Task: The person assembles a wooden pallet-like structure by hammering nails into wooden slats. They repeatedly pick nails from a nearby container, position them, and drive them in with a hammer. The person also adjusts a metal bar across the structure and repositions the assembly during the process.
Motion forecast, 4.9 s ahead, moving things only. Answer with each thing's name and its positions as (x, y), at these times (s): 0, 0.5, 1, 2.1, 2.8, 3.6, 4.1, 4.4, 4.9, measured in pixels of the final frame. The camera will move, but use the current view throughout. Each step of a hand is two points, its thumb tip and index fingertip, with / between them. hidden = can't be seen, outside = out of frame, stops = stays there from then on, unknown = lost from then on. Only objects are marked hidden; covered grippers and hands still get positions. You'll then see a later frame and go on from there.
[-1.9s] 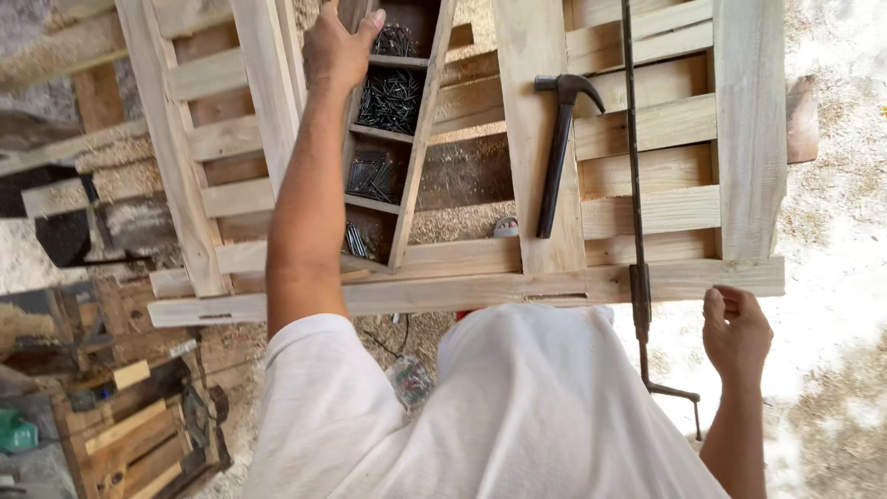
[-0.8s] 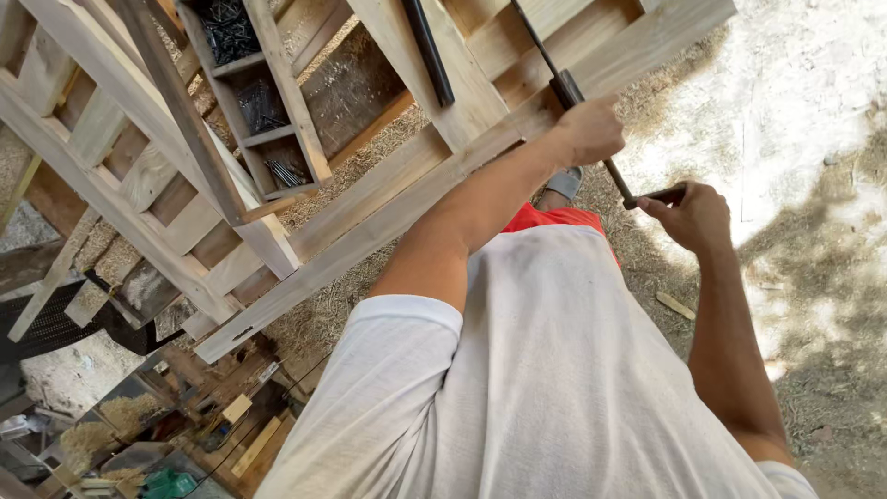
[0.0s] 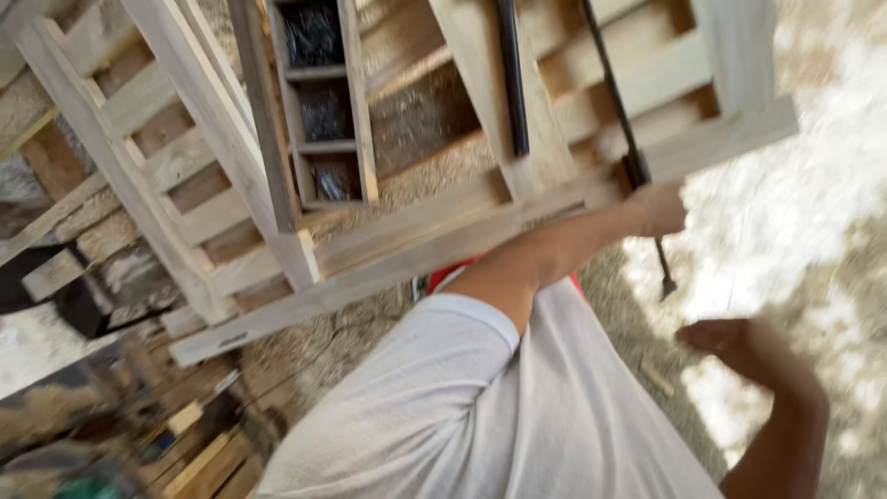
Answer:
long metal bar clamp: (618, 111) (619, 74) (574, 67) (252, 202) (286, 248) (316, 244) (308, 259) (316, 243) (290, 249)
left hand: (670, 226)/(658, 228) (616, 63)/(607, 56) (504, 27)/(552, 45) (219, 216)/(247, 222) (251, 265)/(247, 256) (325, 329)/(320, 327) (334, 325)/(328, 323) (335, 322)/(329, 322) (324, 325)/(317, 325)
right hand: (695, 306)/(698, 307) (623, 214)/(637, 232) (564, 250)/(580, 266) (294, 337)/(320, 338) (293, 330)/(312, 330) (357, 364)/(365, 366) (330, 401)/(333, 390) (366, 357)/(372, 364) (345, 398)/(349, 394)

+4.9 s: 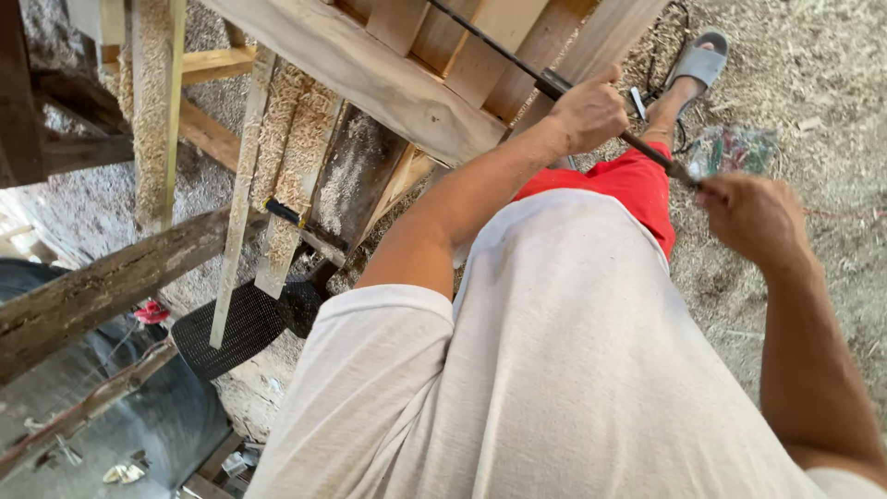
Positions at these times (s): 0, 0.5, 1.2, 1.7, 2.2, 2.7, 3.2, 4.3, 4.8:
long metal bar clamp: (499, 49) (446, 10) (482, 39) (483, 29) (502, 30) (504, 14) (489, 4) (491, 59) (512, 95)
left hand: (606, 121)/(593, 130) (599, 118)/(593, 128) (609, 118)/(605, 127) (619, 115)/(611, 117) (630, 114)/(629, 102) (633, 118)/(624, 120) (630, 155)/(643, 134) (610, 160)/(621, 145) (619, 170)/(626, 157)
right hand: (707, 196)/(703, 194) (696, 149)/(746, 121) (652, 163)/(694, 136) (655, 158)/(674, 136) (689, 155)/(654, 192) (696, 146)/(699, 187) (691, 171)/(686, 154) (656, 88)/(668, 108) (644, 99)/(652, 120)

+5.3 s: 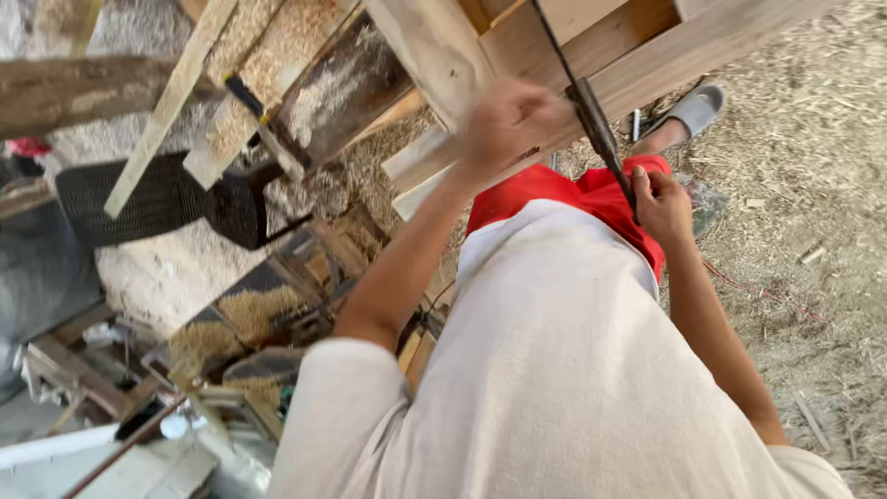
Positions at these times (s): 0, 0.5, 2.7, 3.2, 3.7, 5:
long metal bar clamp: (561, 58) (563, 19) (549, 65) (575, 67) (653, 236) (653, 236)
black claw hammer: hidden hidden hidden hidden (638, 356) (568, 263)
slatted wooden frame: (596, 42) (602, 26) outside (428, 20) stops
left hand: (551, 123)/(541, 116) (458, 208)/(429, 174) (643, 202)/(637, 192) (670, 188)/(678, 174) (493, 126)/(512, 48) (461, 133)/(513, 51)
right hand: (633, 176)/(642, 178) (646, 200)/(665, 185) unknown

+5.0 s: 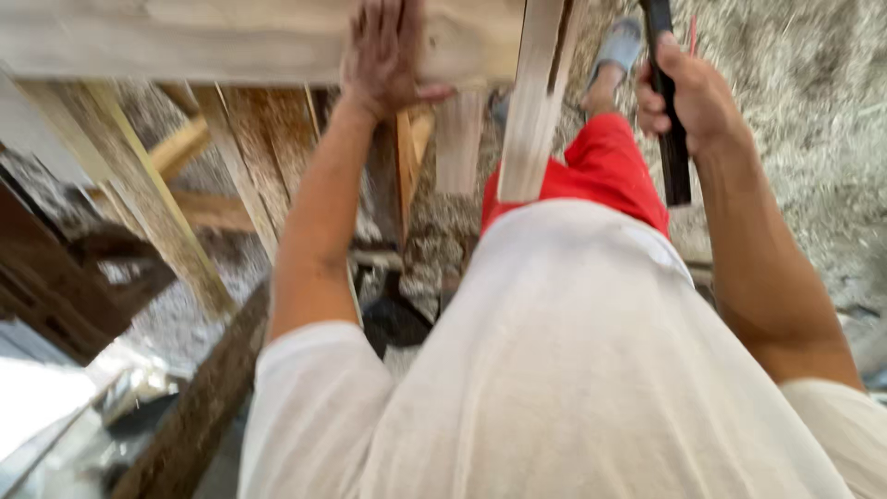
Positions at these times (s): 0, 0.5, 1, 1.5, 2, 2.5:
black claw hammer: (665, 76) (560, 52) (471, 3) stops
left hand: (453, 97)/outside (454, 90)/outside outside outside outside outside
right hand: (658, 34)/(638, 69) (544, 50)/(560, 82) outside outside outside outside

